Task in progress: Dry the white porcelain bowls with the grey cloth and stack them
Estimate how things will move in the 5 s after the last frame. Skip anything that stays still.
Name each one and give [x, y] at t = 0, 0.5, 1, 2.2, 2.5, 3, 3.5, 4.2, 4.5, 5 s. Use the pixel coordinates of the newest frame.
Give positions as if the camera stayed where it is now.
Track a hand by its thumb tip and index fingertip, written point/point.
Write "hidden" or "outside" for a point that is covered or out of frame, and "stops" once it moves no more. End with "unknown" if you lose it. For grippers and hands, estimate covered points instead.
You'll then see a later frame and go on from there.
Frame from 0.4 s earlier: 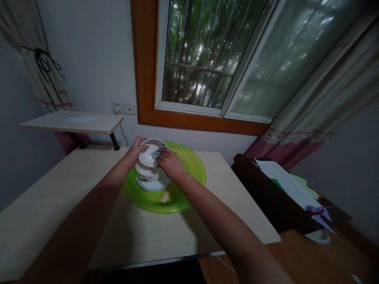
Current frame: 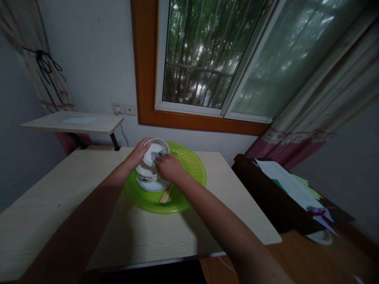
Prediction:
right hand: [157, 167]/[156, 164] [148, 172]/[148, 159] [152, 165]/[158, 158] [150, 171]/[150, 160] [149, 172]/[148, 160] [151, 171]/[154, 162] [157, 168]/[151, 159] [159, 163]/[158, 161] [155, 171]/[149, 162] [154, 166]/[157, 162]

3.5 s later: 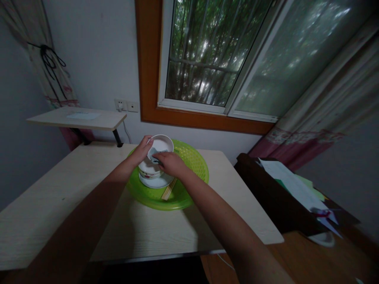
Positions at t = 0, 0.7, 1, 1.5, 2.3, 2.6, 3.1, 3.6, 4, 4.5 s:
grey cloth: [155, 156] [161, 152] [155, 155] [159, 151] [156, 155] [180, 145] [173, 148] [177, 149] [173, 142] [156, 141]
left hand: [152, 140]/[154, 139] [152, 139]/[153, 136] [153, 141]/[154, 138] [152, 140]/[153, 136] [149, 139]/[147, 135] [150, 139]/[149, 137] [153, 142]/[155, 139] [158, 150]/[158, 139] [153, 152]/[159, 144] [152, 149]/[158, 143]
right hand: [159, 165]/[153, 156] [161, 160]/[160, 158] [157, 168]/[151, 159] [156, 163]/[159, 159] [162, 157]/[161, 156] [187, 139]/[185, 141] [165, 152]/[167, 144] [174, 148]/[172, 147] [174, 151]/[170, 141] [163, 154]/[155, 144]

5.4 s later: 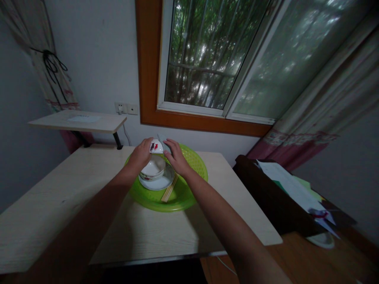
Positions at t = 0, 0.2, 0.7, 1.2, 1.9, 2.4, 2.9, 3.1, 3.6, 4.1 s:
right hand: [166, 152]/[163, 142] [166, 152]/[166, 142] [165, 151]/[166, 152] [163, 153]/[163, 150] [164, 152]/[163, 151] [163, 153]/[164, 151] [163, 153]/[165, 151] [163, 153]/[166, 151] [165, 153]/[165, 149] [163, 153]/[164, 153]

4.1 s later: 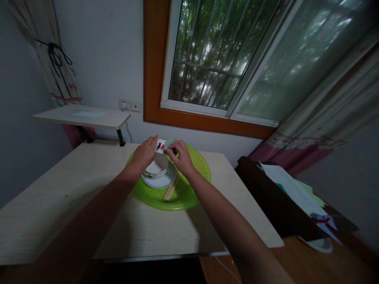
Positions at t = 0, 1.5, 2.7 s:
grey cloth: [169, 144] [171, 147] [176, 152]
right hand: [167, 151]/[168, 151] [167, 151]/[167, 151] [174, 147]/[173, 146]

